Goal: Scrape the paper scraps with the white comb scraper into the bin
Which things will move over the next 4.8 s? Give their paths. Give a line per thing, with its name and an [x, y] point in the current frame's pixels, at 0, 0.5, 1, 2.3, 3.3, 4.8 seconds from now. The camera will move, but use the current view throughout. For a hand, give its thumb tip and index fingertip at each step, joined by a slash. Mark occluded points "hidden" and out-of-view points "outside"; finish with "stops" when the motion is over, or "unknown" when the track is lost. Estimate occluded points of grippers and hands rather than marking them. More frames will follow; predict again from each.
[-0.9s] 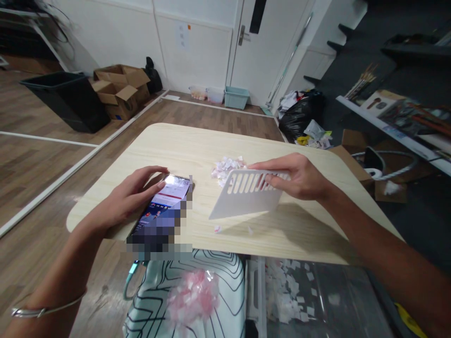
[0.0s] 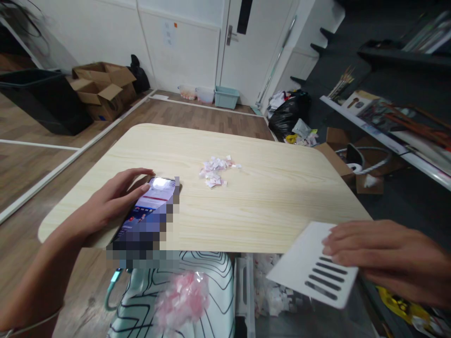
white comb scraper: [316, 264] [256, 178] [272, 193] [279, 233] [246, 255] [307, 216]
right hand: [343, 248]/[322, 256] [281, 180]/[263, 184] [299, 189]/[280, 192] [285, 205]/[268, 185] [259, 226]/[241, 208] [311, 195]/[300, 182]

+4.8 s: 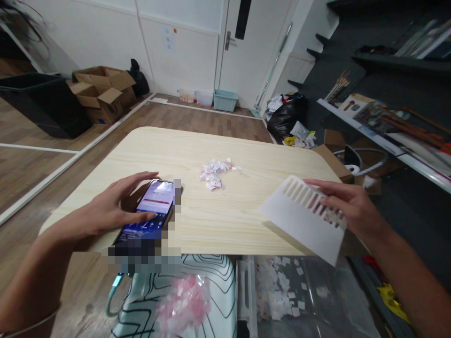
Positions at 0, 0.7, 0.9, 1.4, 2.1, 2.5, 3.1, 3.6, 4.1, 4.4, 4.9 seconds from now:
white comb scraper: [307, 217] [262, 193] [261, 188] [250, 238] [235, 185] [235, 182] [238, 212] [245, 232] [276, 195] [264, 189] [259, 194]
right hand: [311, 196]/[299, 184] [270, 178]/[255, 168] [268, 174]/[252, 163] [258, 211]/[239, 198] [242, 170]/[229, 153] [242, 166]/[227, 149] [244, 193]/[221, 182] [253, 209]/[233, 197] [282, 179]/[270, 163] [270, 173]/[258, 159] [266, 180]/[252, 166]

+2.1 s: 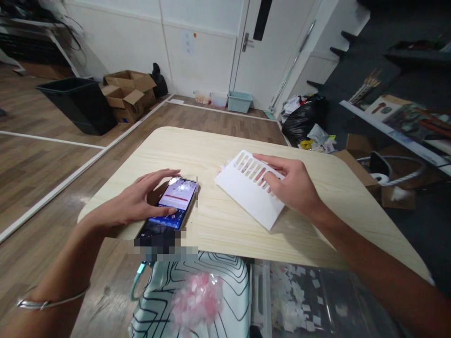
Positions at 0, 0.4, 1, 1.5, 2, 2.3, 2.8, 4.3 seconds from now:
white comb scraper: [252, 188] [252, 185] [256, 215] [263, 236] [296, 201] [282, 194] [277, 199] [290, 205]
left hand: [175, 209]/[179, 173] [171, 179]/[175, 168] [174, 189]/[178, 172] [172, 201]/[178, 175] [173, 212]/[177, 174] [176, 196]/[178, 169] [170, 188]/[175, 171] [170, 197]/[176, 174]
right hand: [261, 172]/[248, 155] [260, 168]/[246, 151] [263, 196]/[239, 184] [272, 214]/[251, 200] [304, 185]/[290, 167] [290, 177]/[277, 163] [286, 184]/[271, 170] [298, 190]/[282, 177]

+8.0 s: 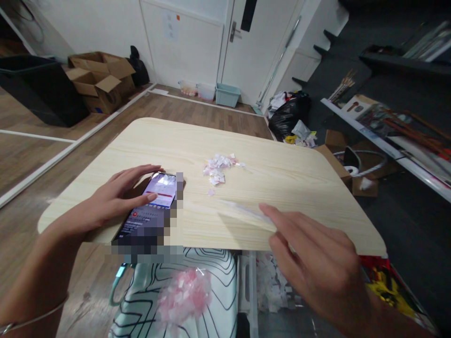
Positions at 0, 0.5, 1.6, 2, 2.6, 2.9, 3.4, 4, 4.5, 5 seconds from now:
white comb scraper: [250, 214] [239, 208] [233, 215] [245, 215] [261, 211] [250, 220] [254, 207] [260, 216] [256, 219] [253, 228]
right hand: [279, 222]/[256, 210] [264, 211]/[240, 204] [262, 215]/[239, 213] [273, 212]/[251, 212] [292, 207]/[270, 207] [281, 216]/[260, 216] [282, 208]/[262, 209] [281, 207]/[258, 195] [278, 208]/[250, 199] [281, 218]/[250, 210]

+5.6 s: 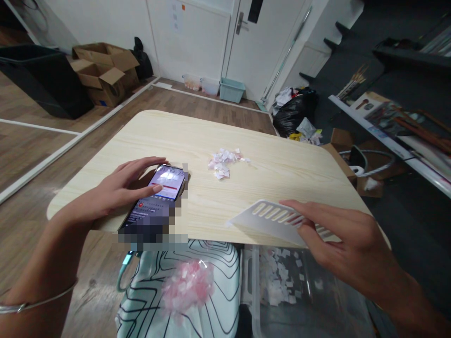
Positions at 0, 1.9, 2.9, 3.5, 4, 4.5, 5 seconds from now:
white comb scraper: [275, 223] [256, 282] [251, 188] [258, 185] [243, 248] [265, 174] [250, 159]
right hand: [304, 212]/[274, 208] [280, 296]/[247, 289] [275, 190]/[255, 192] [271, 168]/[253, 168] [255, 222]/[233, 228] [275, 157]/[258, 155] [260, 145]/[245, 147]

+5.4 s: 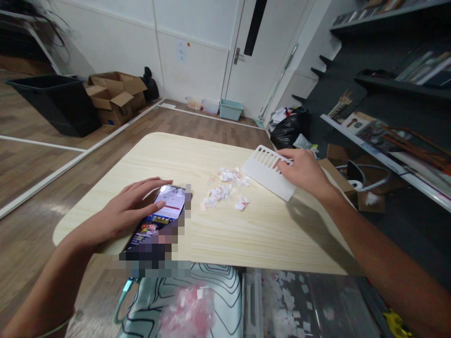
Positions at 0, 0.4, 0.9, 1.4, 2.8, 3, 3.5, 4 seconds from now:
white comb scraper: [270, 173] [268, 187] [289, 193] [267, 205] [260, 220] [255, 234] [286, 245] [294, 239]
right hand: [279, 160]/[268, 156] [273, 172]/[265, 173] [296, 177]/[286, 179] [280, 190]/[261, 185] [273, 204]/[258, 210] [271, 217]/[253, 220] [300, 232]/[274, 217] [304, 219]/[287, 211]

